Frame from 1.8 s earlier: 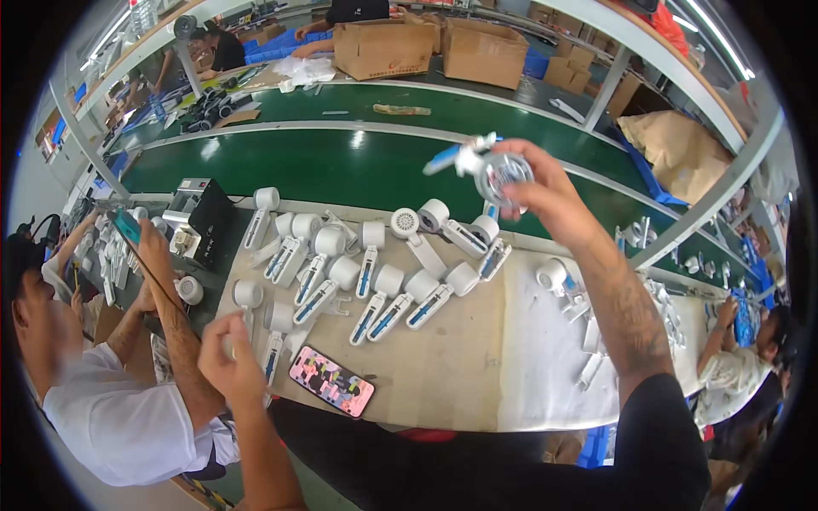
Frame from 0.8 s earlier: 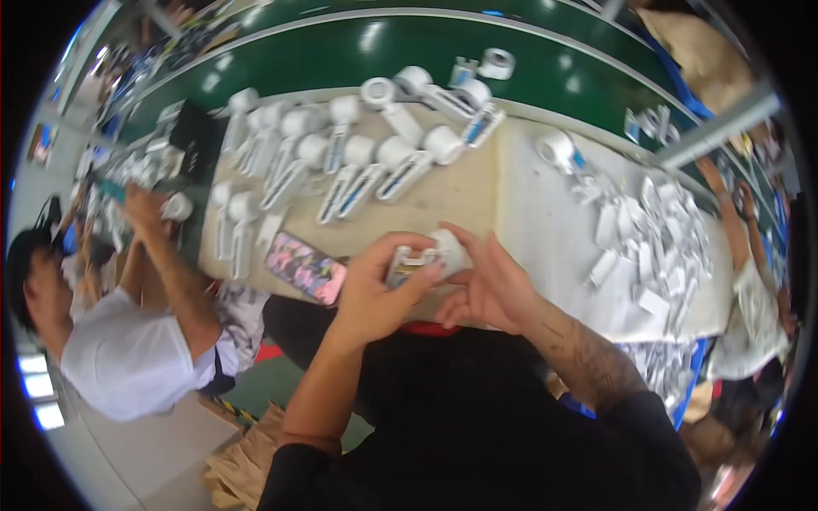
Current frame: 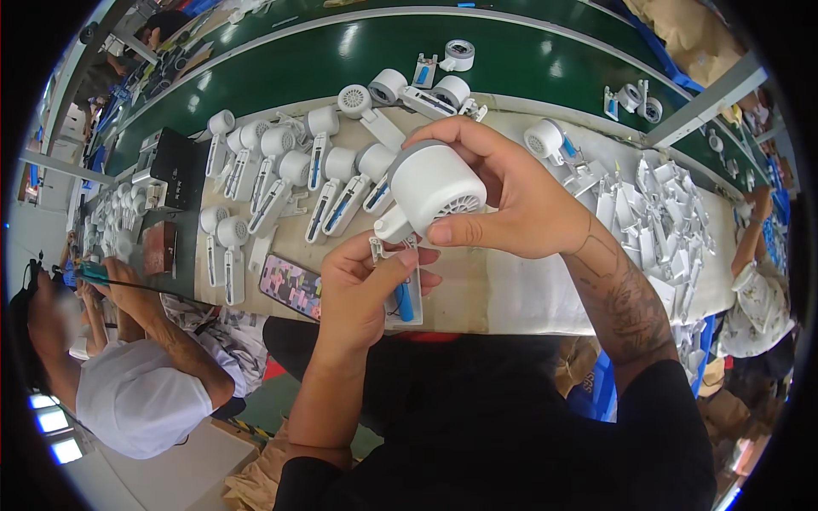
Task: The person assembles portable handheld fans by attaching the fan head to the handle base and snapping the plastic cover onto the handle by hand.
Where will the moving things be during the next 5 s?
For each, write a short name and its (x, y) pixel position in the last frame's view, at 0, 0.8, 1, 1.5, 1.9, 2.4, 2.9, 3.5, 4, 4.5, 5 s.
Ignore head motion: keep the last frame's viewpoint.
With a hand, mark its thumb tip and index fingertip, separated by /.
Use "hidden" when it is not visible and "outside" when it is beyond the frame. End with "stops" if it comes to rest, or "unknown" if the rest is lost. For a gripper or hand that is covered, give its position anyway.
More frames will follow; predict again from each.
white handheld fan with blue battery: (419, 215) (412, 240) (405, 240) (336, 271) (355, 237) (365, 215) (317, 224) (157, 235) (202, 235) (199, 242) (199, 242)
white handheld fan with blue battery: (449, 59) (449, 59) (449, 59) (449, 59) (449, 59) (449, 59) (449, 59) (366, 62) (409, 36) (443, 219) (431, 219)
white plastic handle cover: hidden hidden hidden hidden hidden (453, 247) (381, 235) hidden hidden hidden hidden
left hand: (408, 253)/(416, 235) (430, 274)/(431, 257) (407, 255)/(421, 247) (336, 280)/(341, 258) (351, 245)/(364, 225) (356, 226)/(384, 200) (353, 231)/(345, 201) (182, 251)/(175, 255) (206, 252)/(193, 246) (373, 218)/(442, 226) (417, 261)/(418, 226)
right hand: (434, 239)/(414, 148) (412, 254)/(407, 210) (405, 218)/(414, 181) (601, 164)/(604, 153) (594, 221)/(618, 209) (469, 254)/(461, 225) (424, 245)/(443, 207) (383, 77)/(379, 59) (406, 41)/(411, 21) (456, 203)/(443, 159) (449, 235)/(432, 157)

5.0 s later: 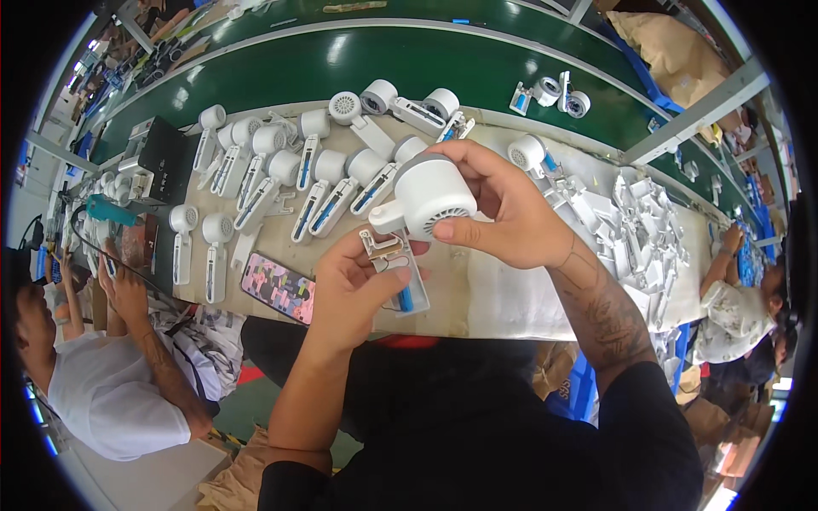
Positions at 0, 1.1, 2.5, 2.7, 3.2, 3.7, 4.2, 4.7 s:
white handheld fan with blue battery: (419, 220) (450, 246) (337, 219) (318, 212) (313, 249) (304, 286) (296, 304) (138, 183)
white plastic handle cover: hidden hidden (427, 256) (383, 226) (370, 230) (357, 281) (356, 304) (173, 191)
left hand: (405, 258)/(406, 226) (439, 279)/(439, 266) (363, 221)/(361, 200) (328, 206)/(358, 183) (356, 234)/(330, 189) (333, 273)/(329, 258) (338, 304)/(336, 282) (140, 187)/(151, 169)
right hand: (439, 232)/(426, 161) (444, 250)/(440, 206) (454, 251)/(450, 241) (418, 229)/(417, 214) (410, 233)/(413, 215) (373, 300)/(372, 295) (365, 330)/(368, 318) (421, 246)/(437, 247)

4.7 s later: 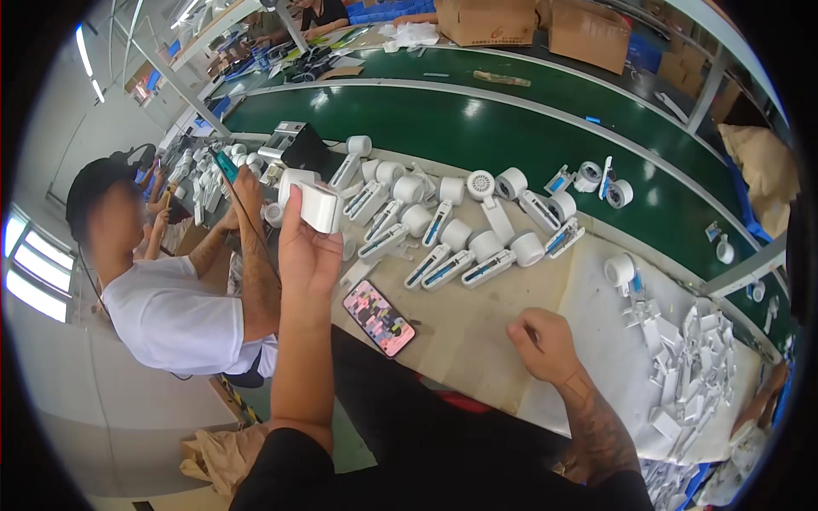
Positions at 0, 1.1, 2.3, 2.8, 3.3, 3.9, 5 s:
white handheld fan with blue battery: (308, 201) (396, 212) (420, 216) (419, 203) (396, 238) (399, 224) (383, 245)
white plastic handle cover: (320, 208) (436, 204) (454, 203) (455, 196) (440, 256) (430, 239) (433, 281)
left hand: (291, 193)/(304, 181) (402, 201)/(409, 193) (427, 206)/(471, 208) (419, 199)/(455, 199) (410, 236)/(427, 234) (390, 225)/(433, 222) (404, 257)/(416, 246)
right hand: (506, 328)/(519, 332) (449, 217)/(447, 229) (461, 226)/(468, 231) (465, 227)/(471, 230) (450, 284)/(467, 234) (464, 271)/(471, 219) (444, 292)/(444, 302)

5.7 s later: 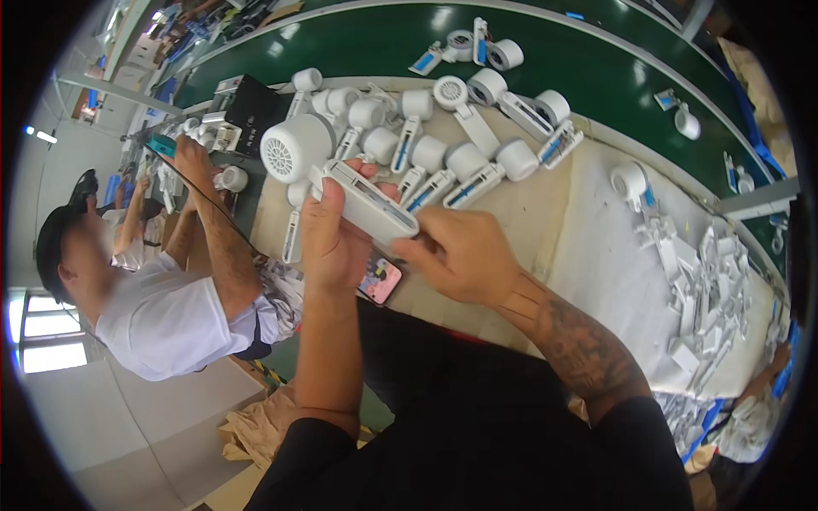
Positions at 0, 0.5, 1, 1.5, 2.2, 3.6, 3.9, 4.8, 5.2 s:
white handheld fan with blue battery: (332, 181) (259, 165) (271, 166) (270, 178) (270, 178) hidden hidden hidden hidden
white handheld fan with blue battery: (449, 50) (449, 50) (449, 50) (441, 40) (322, 23) (543, 269) (552, 278) (534, 272) (513, 281)
white handheld fan with blue battery: (498, 52) (498, 52) (499, 41) (498, 34) (612, 243) hidden hidden hidden (626, 263)
left hand: (317, 177)/(344, 158) (269, 177)/(256, 183) (275, 139)/(269, 140) (452, 66)/(436, 37) (364, 9)/(338, 7) (484, 279)/(513, 270) (514, 284)/(525, 270) (495, 281)/(505, 270) (502, 306)/(509, 292)
right hand: (414, 247)/(433, 239) (538, 106)/(552, 112) (449, 69)/(436, 33) (501, 47)/(498, 27) (616, 260)/(628, 216) (551, 298)/(564, 192) (567, 314)/(569, 195) (538, 304)/(531, 212) (512, 299)/(516, 248)

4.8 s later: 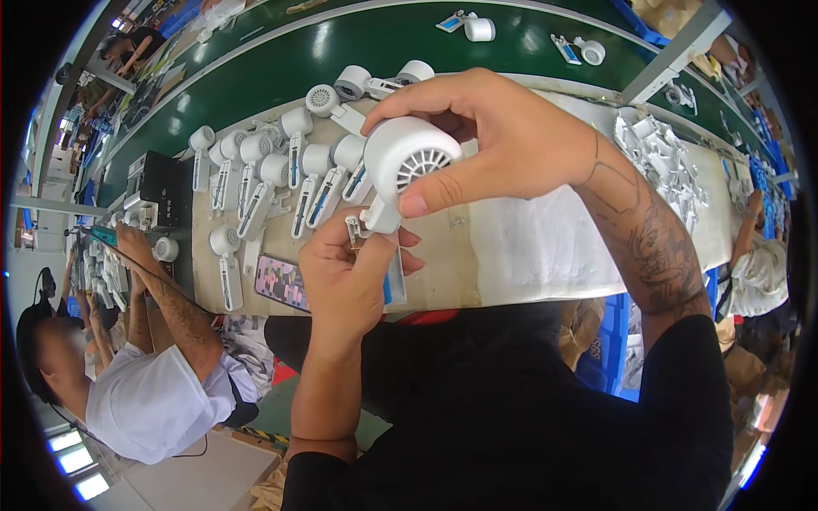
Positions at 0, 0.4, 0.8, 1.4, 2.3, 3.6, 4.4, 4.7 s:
white handheld fan with blue battery: (399, 192) (393, 215) (379, 224) (352, 252) (326, 205) (167, 248) (210, 236) (214, 250)
white plastic handle cover: hidden hidden hidden (582, 152) (382, 213) hidden hidden hidden
left hand: (388, 228)/(395, 217) (409, 251)/(412, 237) (377, 245)/(396, 241) (357, 269)/(353, 246) (374, 220)/(363, 198) (194, 261)/(190, 259) (221, 257)/(213, 255) (230, 269)/(218, 264)
right hand: (414, 216)/(378, 145) (400, 232)/(395, 192) (417, 135)/(408, 117) (584, 162)/(591, 141) (403, 214)/(400, 196) unknown

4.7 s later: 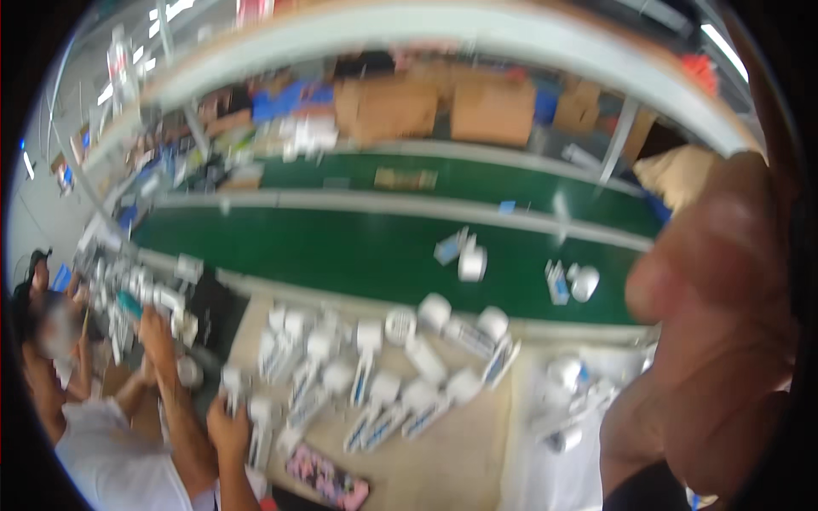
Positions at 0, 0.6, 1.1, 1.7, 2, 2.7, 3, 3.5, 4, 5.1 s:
white handheld fan with blue battery: (464, 257) (464, 257) (451, 240) (507, 432) (455, 463) (441, 477) (453, 450) (459, 451) (464, 460) (376, 468)
left hand: (240, 409)/(228, 396) (223, 410)/(222, 401) (216, 412)/(223, 404) (299, 454)/(321, 433) (396, 430)/(465, 458) (389, 463)/(407, 452) (408, 460)/(430, 451) (436, 472)/(446, 462) (455, 481)/(460, 474) (383, 478)/(383, 463)
right hand: outside/(735, 275) (497, 324)/(642, 22) (474, 265)/(452, 251) (527, 442)/(523, 381) (478, 489)/(471, 433) (460, 490)/(446, 449) (460, 486)/(471, 411) (476, 485)/(471, 408) (485, 490)/(460, 424) (600, 399)/(601, 385)

